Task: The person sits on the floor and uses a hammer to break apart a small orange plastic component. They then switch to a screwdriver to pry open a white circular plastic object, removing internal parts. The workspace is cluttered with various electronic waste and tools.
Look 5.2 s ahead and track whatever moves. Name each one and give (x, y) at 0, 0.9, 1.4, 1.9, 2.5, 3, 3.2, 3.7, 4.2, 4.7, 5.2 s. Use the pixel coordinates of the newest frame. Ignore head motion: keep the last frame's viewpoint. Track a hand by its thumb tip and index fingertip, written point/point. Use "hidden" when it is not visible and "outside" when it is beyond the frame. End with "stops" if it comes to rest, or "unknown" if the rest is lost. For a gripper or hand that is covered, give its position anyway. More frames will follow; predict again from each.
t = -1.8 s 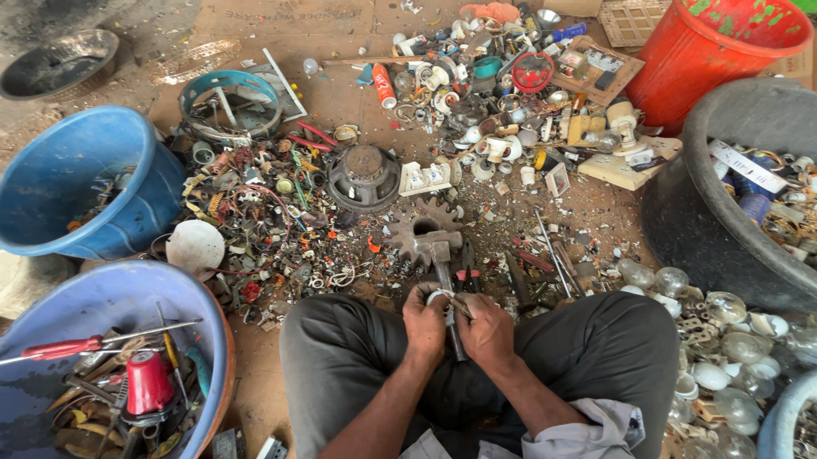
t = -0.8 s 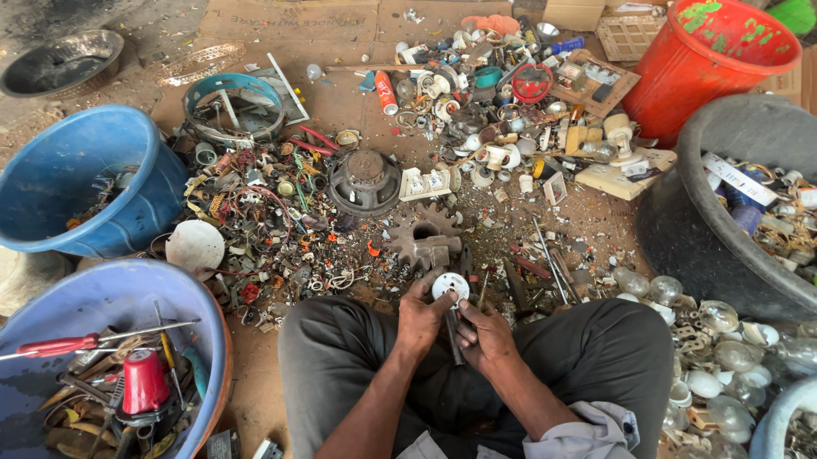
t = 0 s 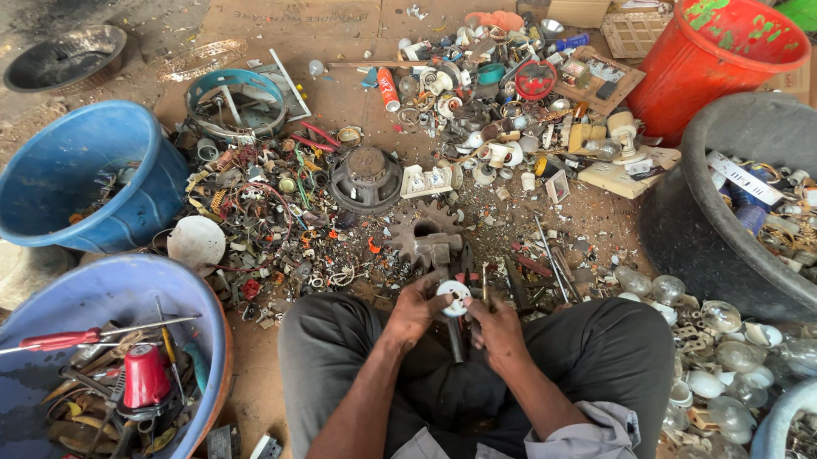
white circular plastic fitting: (453, 298) (438, 280) stops
small thin screwdriver: (485, 289) (456, 316) stops
left hand: (450, 295)/(449, 277) (427, 280)/(432, 272) stops
right hand: (471, 302)/(472, 300) (453, 322)/(455, 306) (454, 320)/(457, 307) (457, 320)/(455, 309) (460, 320)/(468, 306) (456, 318)/(464, 312) (461, 320)/(470, 305) stops

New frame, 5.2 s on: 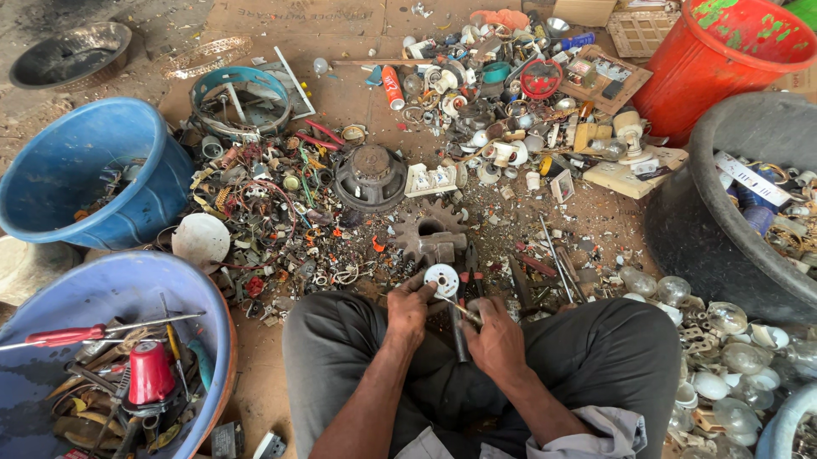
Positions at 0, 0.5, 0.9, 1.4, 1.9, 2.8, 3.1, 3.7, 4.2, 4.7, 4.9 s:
white circular plastic fitting: (440, 280) (439, 279) (439, 280) (443, 282) (453, 290) (446, 284) (454, 299) (425, 301) stops
small thin screwdriver: (465, 312) (463, 310) (463, 311) (464, 311) (466, 316) (486, 293) (491, 284) (458, 319) stops
left hand: (434, 283)/(436, 273) (431, 282)/(432, 272) (433, 283)/(434, 273) (435, 283)/(434, 275) (448, 289)/(444, 290) (435, 283)/(437, 282) (444, 287)/(449, 283) (424, 281)/(422, 279) (422, 280)/(418, 278) (428, 278)/(419, 275) (429, 278)/(425, 274)
right hand: (465, 322)/(474, 307) (464, 321)/(474, 301) (462, 322)/(469, 304) (466, 320)/(472, 302) (459, 311)/(460, 300) (470, 302)/(469, 298) (471, 299)/(468, 300) (455, 329)/(451, 310) (453, 327)/(441, 317) stops

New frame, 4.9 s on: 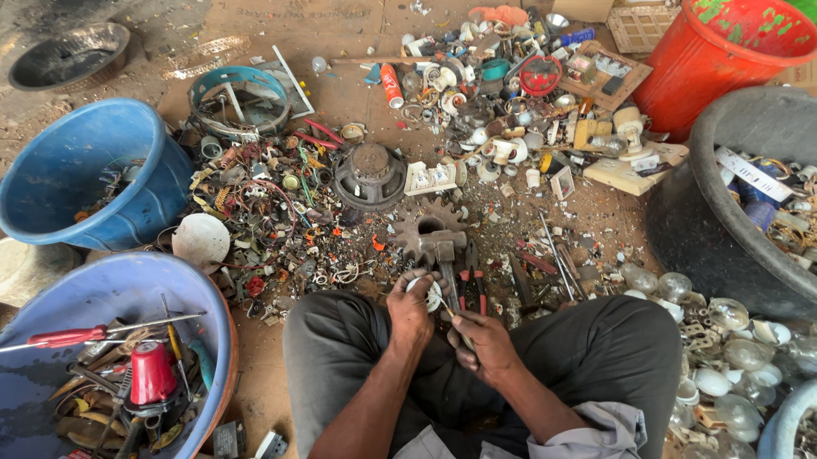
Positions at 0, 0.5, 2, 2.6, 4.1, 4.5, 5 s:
right hand: (458, 322)/(447, 319) (453, 322)/(449, 322) (452, 327)/(468, 321) (451, 327)/(463, 325) (455, 324)/(469, 311) stops

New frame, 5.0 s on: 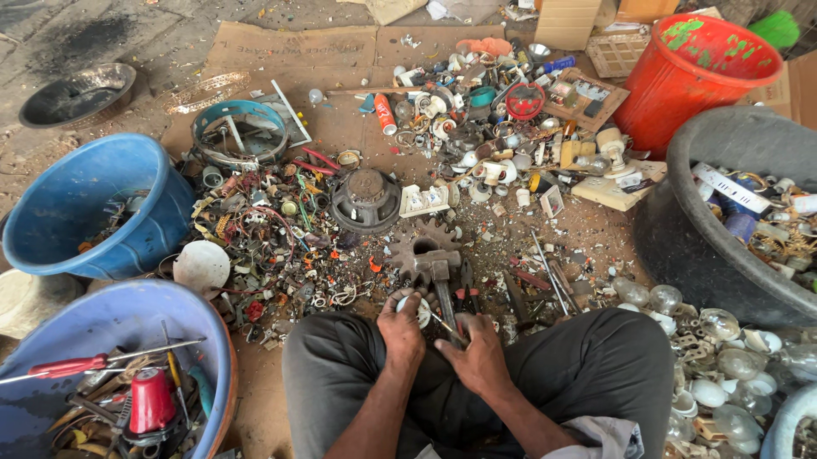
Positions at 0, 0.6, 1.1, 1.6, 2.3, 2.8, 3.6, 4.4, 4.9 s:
white circular plastic fitting: (414, 312) (422, 315) (426, 319) (452, 302) (449, 308) (432, 297) (434, 296) stops
small thin screwdriver: (451, 330) (464, 325) (464, 316) (483, 305) (476, 306) (447, 333) (454, 342) (458, 342) (453, 328)
left hand: (418, 295)/(413, 290) (426, 298)/(421, 294) (421, 297)/(423, 294) (445, 306)/(446, 301) (438, 300)/(443, 292) (418, 294)/(422, 286) (419, 294)/(424, 287) (424, 294)/(429, 285) (426, 297)/(427, 285)
right hand: (448, 340)/(459, 327) (454, 327)/(458, 314) (453, 321)/(458, 310) (466, 315)/(466, 314) (461, 317)/(464, 320) (448, 342)/(442, 329) (454, 331)/(439, 333) (458, 331)/(443, 334) (456, 328)/(460, 322)

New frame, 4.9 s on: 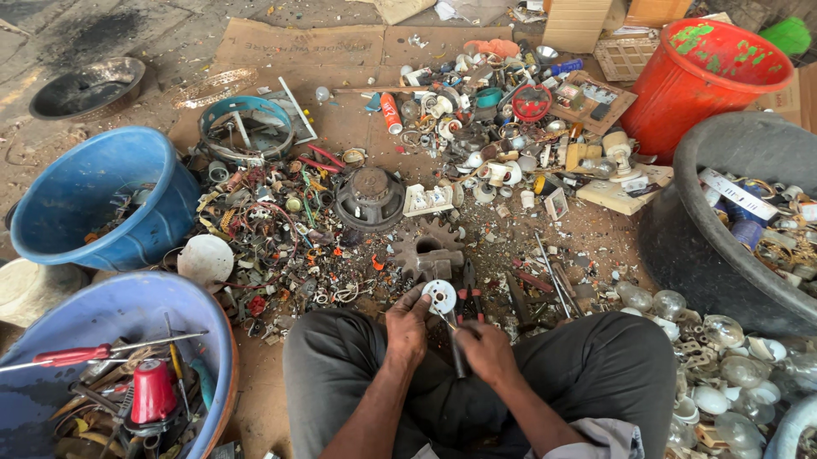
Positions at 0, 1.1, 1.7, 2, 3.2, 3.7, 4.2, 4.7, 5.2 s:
white circular plastic fitting: (439, 297) (434, 296) (433, 294) (432, 293) (438, 297) (450, 304) (449, 304) (436, 315) (437, 318)
small thin screwdriver: (453, 326) (451, 325) (455, 325) (456, 324) (464, 318) (461, 319) (470, 308) (459, 316) (460, 330)
left hand: (426, 295)/(427, 284) (422, 295)/(421, 285) (421, 294)/(421, 284) (421, 294)/(421, 284) (427, 296)/(426, 287) (441, 303)/(442, 294) (431, 297)/(441, 288) (428, 290)/(449, 290) (433, 294)/(449, 295)

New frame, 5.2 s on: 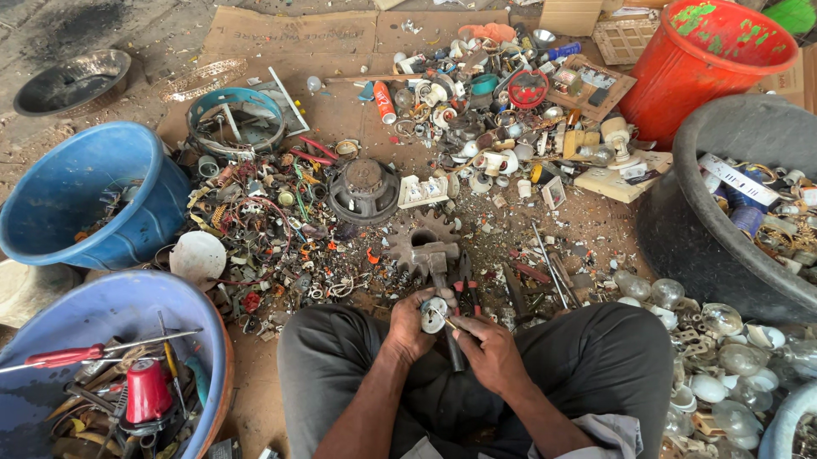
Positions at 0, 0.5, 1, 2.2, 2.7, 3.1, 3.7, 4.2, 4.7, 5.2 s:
left hand: (428, 290)/(445, 291) (429, 287)/(452, 301) (428, 288)/(458, 321) (407, 281)/(446, 307) (413, 280)/(446, 306) (412, 282)/(445, 308) (411, 283)/(445, 310) (411, 285)/(447, 311) (409, 285)/(449, 308) (411, 277)/(450, 304)
right hand: (456, 332)/(454, 316) (456, 334)/(452, 318) (458, 338)/(454, 328) (459, 325)/(466, 318) (463, 319)/(469, 317) (466, 324)/(468, 318) (468, 330)/(471, 310) (466, 327)/(471, 319) (467, 326)/(471, 314) (464, 322)/(468, 305)

